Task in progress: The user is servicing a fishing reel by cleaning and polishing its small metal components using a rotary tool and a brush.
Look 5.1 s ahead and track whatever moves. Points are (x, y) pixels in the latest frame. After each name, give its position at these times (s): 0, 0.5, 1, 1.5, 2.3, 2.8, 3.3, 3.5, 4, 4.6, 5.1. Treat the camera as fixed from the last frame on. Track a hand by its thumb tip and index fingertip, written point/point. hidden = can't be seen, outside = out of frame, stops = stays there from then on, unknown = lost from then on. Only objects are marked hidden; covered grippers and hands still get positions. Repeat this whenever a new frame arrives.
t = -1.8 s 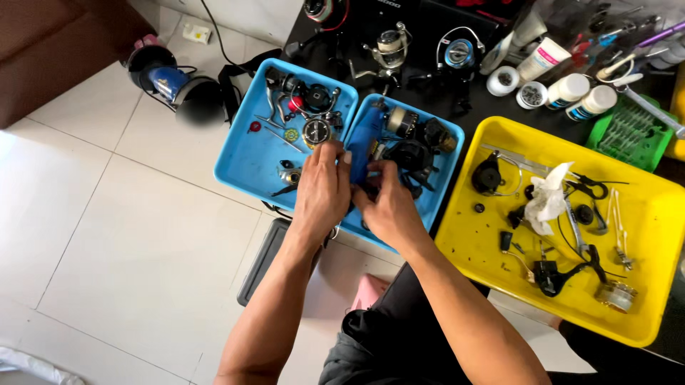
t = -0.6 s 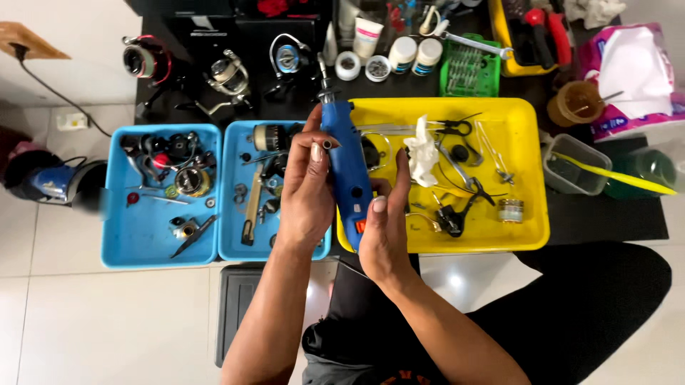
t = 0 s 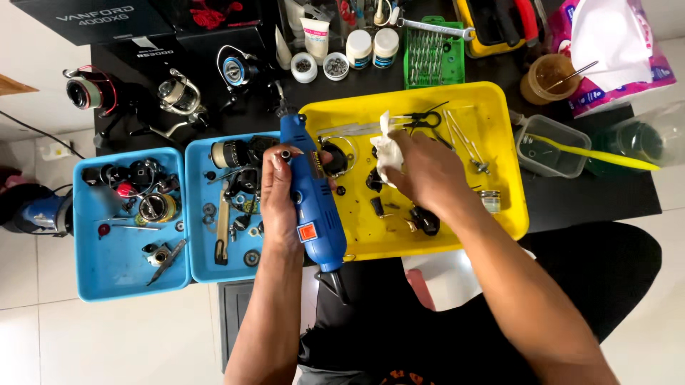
blue rotary tool: (311, 195) (367, 183) (391, 189) (382, 183) (401, 204) (404, 217) (391, 200) (375, 196) (387, 202) (529, 189) (655, 215)
crumpled white tissue: (387, 153) (420, 154) (418, 195) (411, 171) (402, 163) (404, 167) (430, 150) (439, 159) (406, 169) (393, 160) (393, 160)
small metal bushing: (286, 155) (363, 145) (387, 152) (376, 146) hidden hidden (400, 155) (384, 151) (393, 160) (554, 155) hidden
left hand: (277, 157)/(294, 153) (352, 143)/(368, 143) (379, 154)/(397, 153) (377, 146)/(398, 144) (397, 163)/(414, 153) (407, 175)/(424, 176) (392, 154)/(403, 161) (379, 153)/(382, 153) (386, 160)/(399, 161) (546, 158)/(550, 150) (547, 147)/(546, 139)
right hand: (388, 175)/(391, 137) (420, 167)/(424, 158) (415, 173)/(403, 179) (409, 176)/(407, 165) (402, 172)/(405, 151) (410, 182)/(410, 164) (441, 165)/(441, 158) (432, 163)/(447, 167) (411, 196)/(414, 158) (514, 217)/(494, 190) (645, 257)/(616, 212)

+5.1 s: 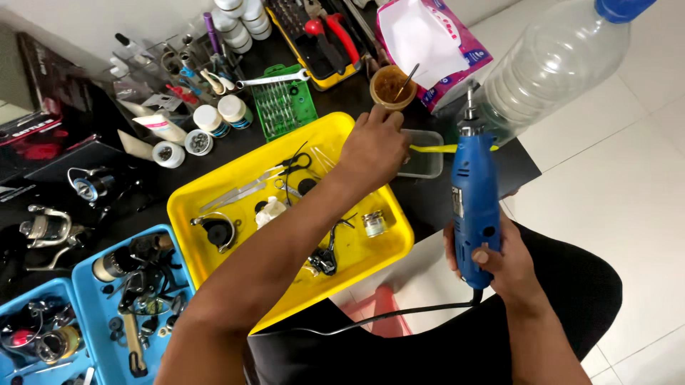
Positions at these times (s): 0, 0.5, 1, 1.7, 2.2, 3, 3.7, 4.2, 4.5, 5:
blue rotary tool: (475, 205) (475, 210) (468, 208) (450, 206) (425, 205) (355, 218) (350, 287) stops
small metal bearing: hidden hidden hidden hidden hidden (287, 195) (245, 228) (265, 224) stops
left hand: (406, 153)/(401, 146) (388, 145)/(396, 145) (399, 166)/(400, 161) (401, 158)/(398, 158) (403, 151)/(402, 146) (289, 201)/(281, 190) (250, 236)/(235, 229) (264, 229)/(260, 220) (262, 230)/(253, 226) (265, 231)/(259, 227)
right hand: (472, 253)/(452, 209) (477, 253)/(458, 209) (466, 250)/(453, 206) (456, 241)/(437, 206) (432, 241)/(414, 215) (386, 277)/(346, 225) (339, 290)/(329, 263) (321, 280)/(332, 256) (321, 286)/(332, 261) (320, 287)/(330, 261)

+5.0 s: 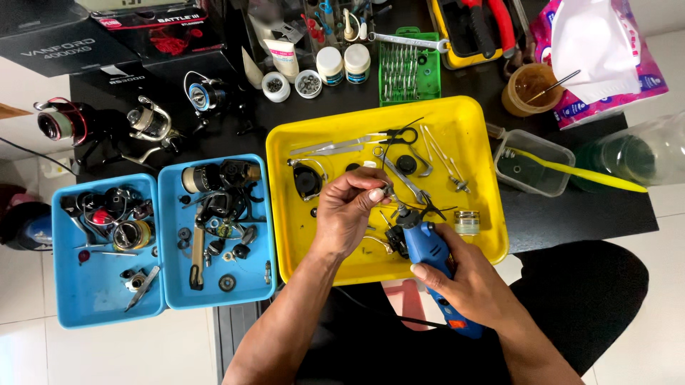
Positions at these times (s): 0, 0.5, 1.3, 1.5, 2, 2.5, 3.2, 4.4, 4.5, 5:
left hand: (382, 194)/(379, 187) (378, 194)/(377, 188) (376, 195)/(375, 188) (376, 196)/(374, 188) (375, 196)/(374, 188) (376, 196)/(376, 189) (373, 196)/(374, 190) (367, 193)/(371, 187) (370, 194)/(374, 188) (371, 203)/(371, 194)
right hand: (415, 266)/(421, 243) (411, 268)/(419, 249) (412, 267)/(421, 252) (410, 269)/(416, 248) (410, 269)/(415, 246) (410, 271)/(416, 249) (408, 272)/(413, 248) (413, 270)/(422, 256) (411, 273)/(418, 254) (409, 276)/(416, 260)

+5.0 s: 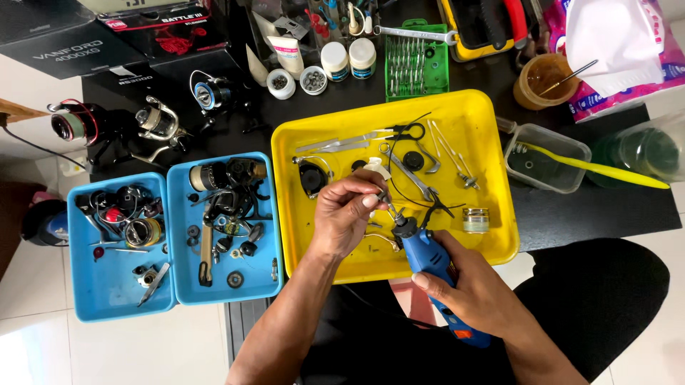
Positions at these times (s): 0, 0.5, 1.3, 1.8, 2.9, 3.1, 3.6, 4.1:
left hand: (376, 201)/(375, 192) (377, 198)/(377, 186) (375, 197)/(373, 165) stops

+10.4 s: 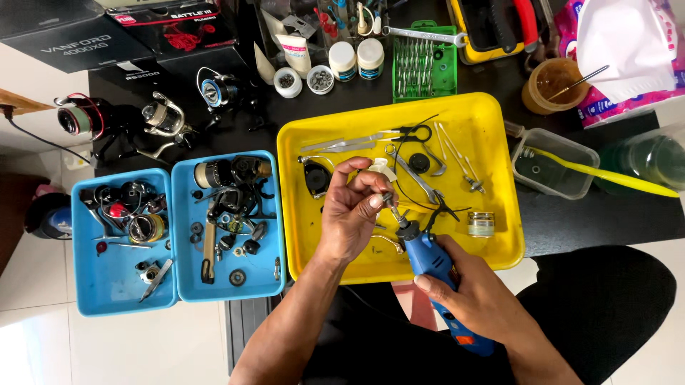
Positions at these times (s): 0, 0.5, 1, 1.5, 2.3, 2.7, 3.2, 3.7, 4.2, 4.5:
blue rotary tool: (441, 287) (442, 285) (458, 284) (486, 293) (562, 316) (562, 315) (558, 304) (495, 298) (453, 286) (452, 285)
small metal bearing: (387, 198) (387, 195) (373, 181) (456, 160) hidden hidden hidden hidden hidden hidden
small metal ring: hidden hidden hidden hidden hidden hidden (568, 154) (458, 183) (390, 200) (391, 200)
left hand: (379, 199)/(368, 166) (380, 197)/(367, 165) (366, 184)/(363, 155) (453, 157)/(442, 142) (545, 168)/(565, 170) (543, 166)/(554, 167) (567, 156)/(572, 146) (451, 191)/(448, 169) (387, 207)/(384, 183) (386, 207)/(381, 180)
right hand: (417, 278)/(425, 263) (418, 277)/(424, 256) (441, 273)/(439, 253) (480, 272)/(461, 243) (571, 295)/(531, 261) (571, 292)/(530, 261) (566, 280)/(530, 254) (485, 275)/(469, 254) (430, 277)/(436, 255) (429, 274)/(431, 254)

